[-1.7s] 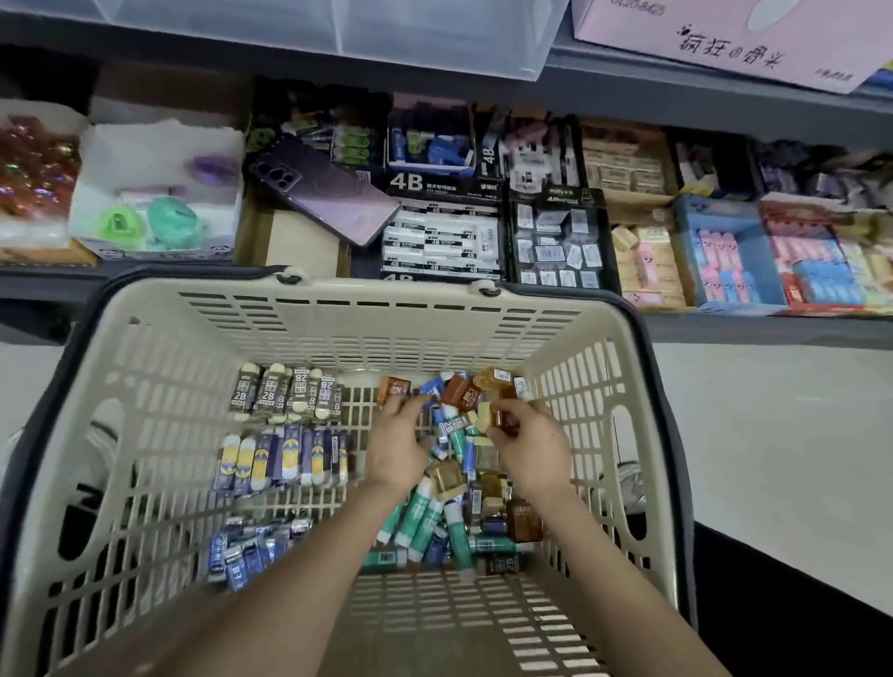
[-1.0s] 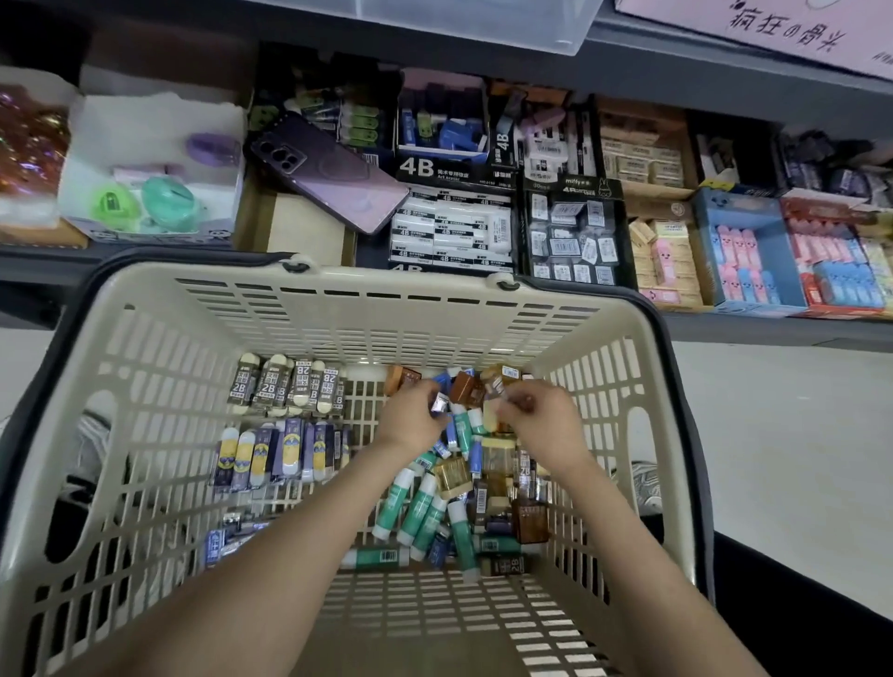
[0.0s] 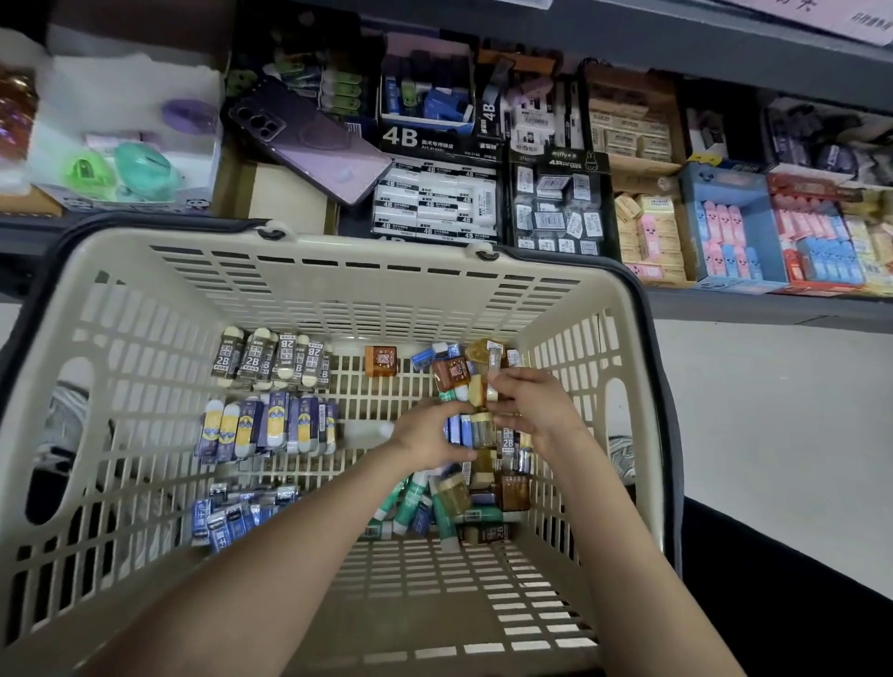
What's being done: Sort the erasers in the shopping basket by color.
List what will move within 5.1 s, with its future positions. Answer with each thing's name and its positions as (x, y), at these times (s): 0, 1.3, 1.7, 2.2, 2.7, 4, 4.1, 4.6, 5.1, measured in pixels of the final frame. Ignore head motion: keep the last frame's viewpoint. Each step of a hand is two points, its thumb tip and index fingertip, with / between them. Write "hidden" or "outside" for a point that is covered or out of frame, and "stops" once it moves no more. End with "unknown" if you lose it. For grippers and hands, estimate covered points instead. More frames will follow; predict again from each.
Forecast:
bunch of blue erasers: (459, 430) outside outside outside (118, 420) outside outside (67, 492) (191, 505)
dark brown 2B eraser: (493, 371) (344, 384) (310, 352) (310, 364) stops
blue sleeved eraser: hidden hidden hidden hidden (224, 425) (265, 516) (251, 528) (201, 566) (201, 566)
left hand: (479, 450)/(471, 402) (89, 384)/(49, 351) (30, 354)/(23, 317) (62, 342)/(52, 309) (206, 431)/(173, 397) outside/(40, 387) outside/(15, 406) (106, 458)/(117, 411) (67, 467)/(98, 423)
right hand: (486, 370)/(484, 375) (338, 400)/(349, 398) (307, 353)/(304, 381) (312, 348)/(321, 343) (230, 411)/(224, 414) (272, 514)/(284, 501) (250, 525)/(262, 513) (129, 492)/(120, 486) (208, 504)/(210, 502)

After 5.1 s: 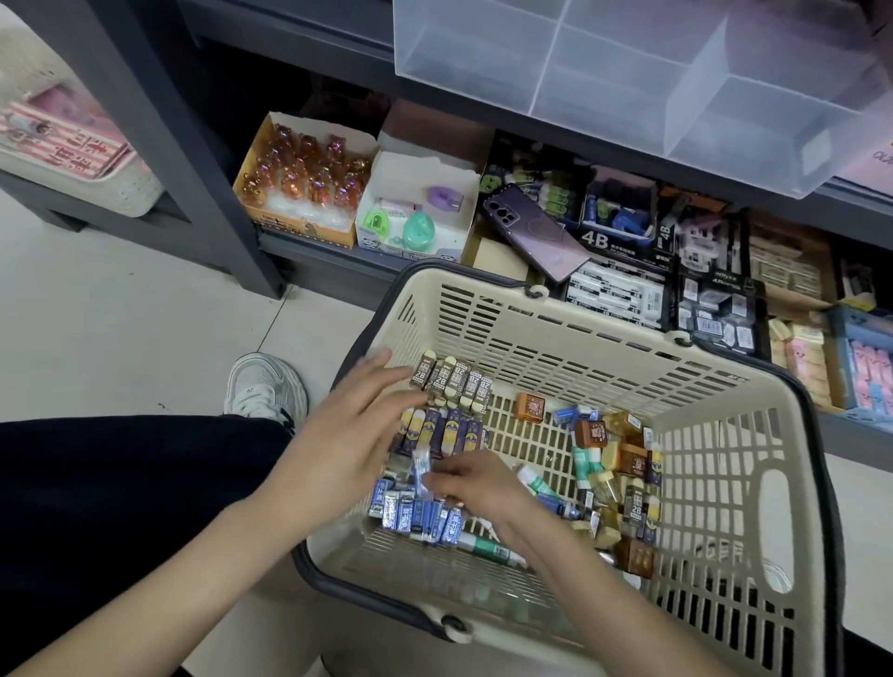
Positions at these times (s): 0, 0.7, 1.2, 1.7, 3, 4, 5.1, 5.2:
bunch of blue erasers: (421, 473) (389, 503) hidden hidden hidden hidden hidden hidden
handful of blue erasers: hidden hidden hidden hidden (539, 520) (499, 475) (486, 444) (487, 451)
blue sleeved eraser: hidden hidden hidden hidden hidden (548, 551) (542, 470) (531, 451)
left hand: (399, 415)/(425, 392) (380, 417)/(404, 391) (527, 478)/(542, 461) (564, 506)/(574, 483) (548, 535)/(550, 514) (517, 454)/(522, 448) (521, 448)/(525, 450) (526, 454)/(520, 463)
right hand: (423, 478)/(424, 477) (440, 486)/(440, 483) (551, 507)/(554, 492) (636, 539)/(630, 528) (627, 500)/(632, 490) (566, 550)/(545, 523) (544, 467)/(549, 453) (536, 451)/(534, 437)

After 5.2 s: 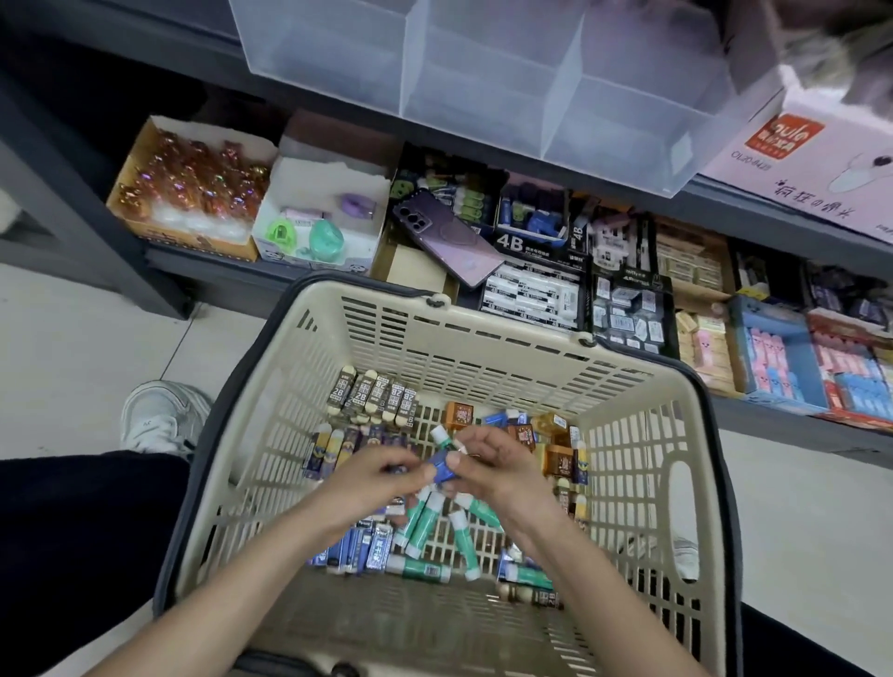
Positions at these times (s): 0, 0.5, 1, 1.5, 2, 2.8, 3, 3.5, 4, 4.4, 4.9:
handful of blue erasers: (399, 469) (300, 448) (225, 418) (228, 410) (256, 439) (270, 474) (279, 482) (322, 529) (339, 526) (341, 526) hidden
blue sleeved eraser: (444, 465) (404, 482) (325, 530) (319, 541) hidden hidden hidden hidden hidden hidden hidden
left hand: (438, 469)/(435, 478) (334, 457)/(323, 462) (274, 422)/(259, 423) (263, 413)/(255, 414) (295, 438)/(288, 439) (283, 492)/(291, 456) (308, 500)/(307, 455) (308, 501)/(331, 500) (316, 537)/(335, 515) (321, 532)/(336, 514) (452, 496)/(462, 485)
right hand: (447, 465)/(449, 449) (407, 498)/(397, 458) (323, 532)/(322, 514) (319, 538)/(321, 526) (347, 449)/(333, 437) (336, 535)/(331, 520) (329, 464)/(319, 467) (384, 520)/(383, 512) (381, 533)/(379, 521) (452, 527)/(450, 517) (520, 532)/(513, 514)

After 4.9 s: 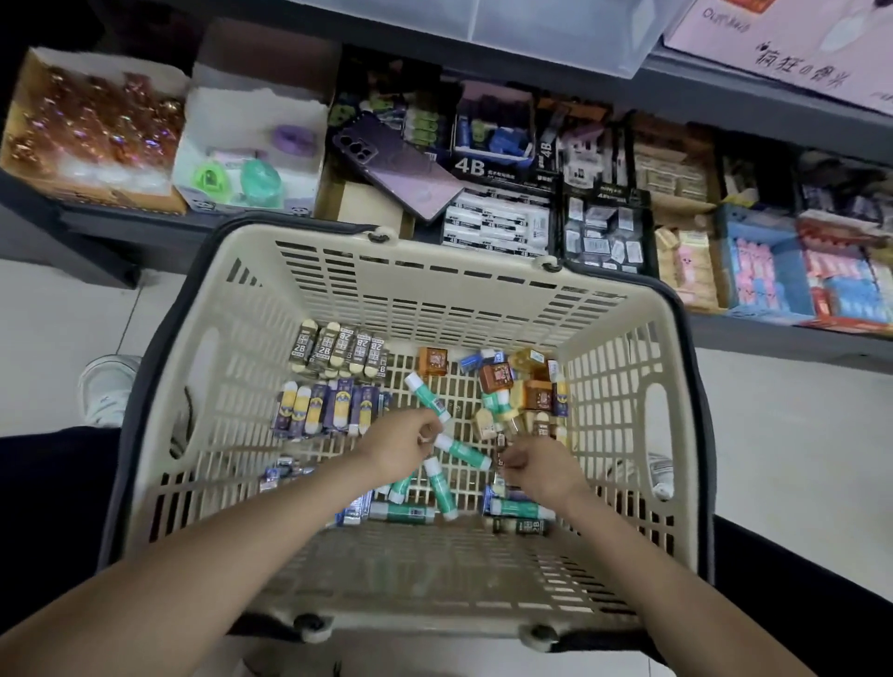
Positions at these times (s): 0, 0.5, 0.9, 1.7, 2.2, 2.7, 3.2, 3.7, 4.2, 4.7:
bunch of dark brown 2B erasers: hidden hidden (502, 460) (438, 447) (345, 420) (356, 412) (363, 428) (369, 443) (370, 447) (335, 430)
purple and yellow eraser: hidden hidden hidden hidden hidden (487, 447) (438, 431) (395, 401) (394, 404) (362, 387)
blue eraser with white tip: hidden hidden hidden hidden (491, 497) (491, 497) (491, 497) (492, 505) (495, 512) (473, 469)
left hand: (429, 441)/(439, 430) (499, 466)/(501, 429) (508, 469)/(505, 448) (468, 417)/(473, 414) (365, 411)/(381, 386) (382, 388)/(393, 379) (462, 428)/(456, 419) (419, 392)/(413, 387) (418, 395)/(414, 392) (384, 384)/(387, 384)
right hand: (501, 470)/(494, 453) (571, 458)/(546, 425) (542, 440)/(545, 419) (450, 435)/(447, 444) (497, 452)/(485, 440) (477, 451)/(484, 445) (462, 459)/(446, 446) (497, 533)/(472, 487) (512, 531)/(476, 518) (468, 503)/(454, 475)

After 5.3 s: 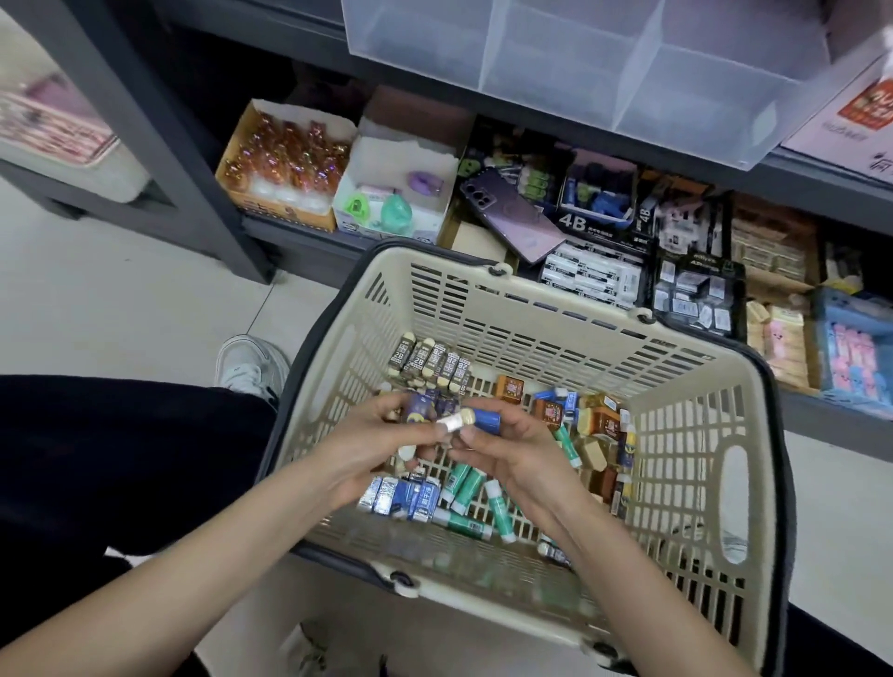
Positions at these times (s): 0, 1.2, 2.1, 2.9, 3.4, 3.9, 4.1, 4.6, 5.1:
bunch of dark brown 2B erasers: (406, 447) (350, 397) (334, 346) (325, 371) (328, 369) (336, 395) (317, 334) (336, 337) (387, 340)
purple and yellow eraser: (417, 409) (367, 390) (367, 331) (425, 402) hidden hidden hidden hidden hidden
left hand: (453, 439)/(443, 420) (402, 409)/(396, 397) (385, 342)/(375, 322) (353, 346)/(355, 332) (361, 363)/(360, 324) (342, 346)/(370, 344) (330, 347)/(351, 300) (355, 330)/(347, 299) (398, 329)/(402, 307)
right hand: (463, 436)/(458, 408) (429, 416)/(418, 402) (423, 328)/(414, 331) (423, 392)/(428, 388) (399, 351)/(387, 368) (481, 365)/(474, 365) (456, 362)/(466, 365) (430, 337)/(431, 339) (382, 366)/(380, 360)

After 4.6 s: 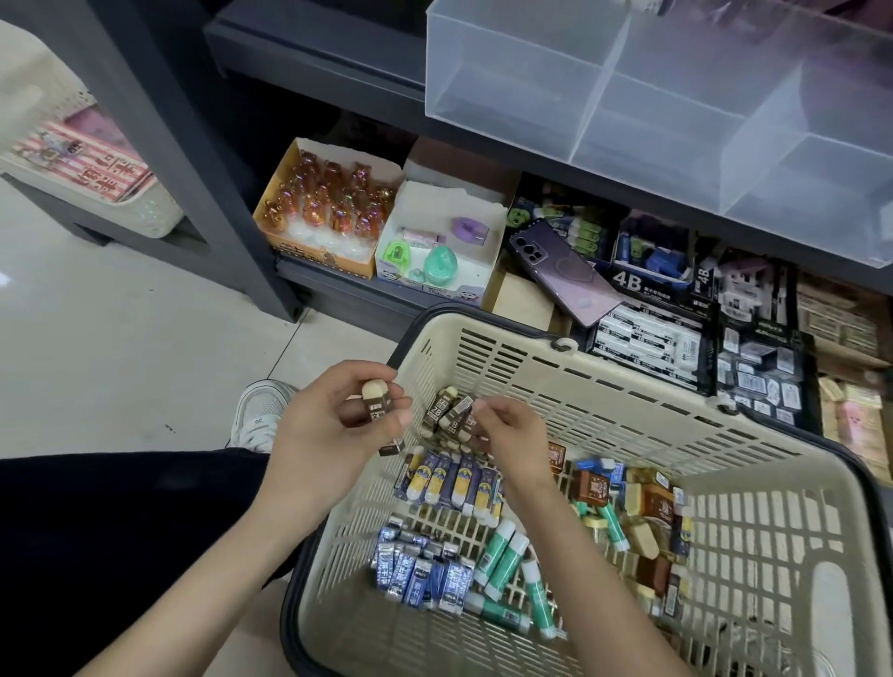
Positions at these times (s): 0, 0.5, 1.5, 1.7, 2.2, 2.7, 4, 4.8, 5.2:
bunch of dark brown 2B erasers: (380, 413) (436, 419) (497, 439) (496, 439) (496, 439) (496, 439) (496, 439) hidden hidden
small bunch of blue and white erasers: hidden hidden (601, 468) (601, 468) (601, 468) (601, 468) (607, 493) (551, 462) (524, 465)
left hand: (407, 414)/(400, 381) (457, 418)/(464, 395) (390, 422)/(391, 366) (440, 437)/(461, 396) (578, 526)/(584, 489) (545, 526)/(561, 496) (627, 483)/(613, 472) (578, 429)/(586, 442) (556, 439)/(564, 438)
right hand: (473, 404)/(473, 404) (434, 457)/(432, 449) (498, 445)/(493, 453) (585, 524)/(575, 520) (594, 555)/(615, 508) (601, 548)/(607, 517) (640, 512)/(661, 464) (640, 506)/(634, 487) (589, 478)/(594, 507)

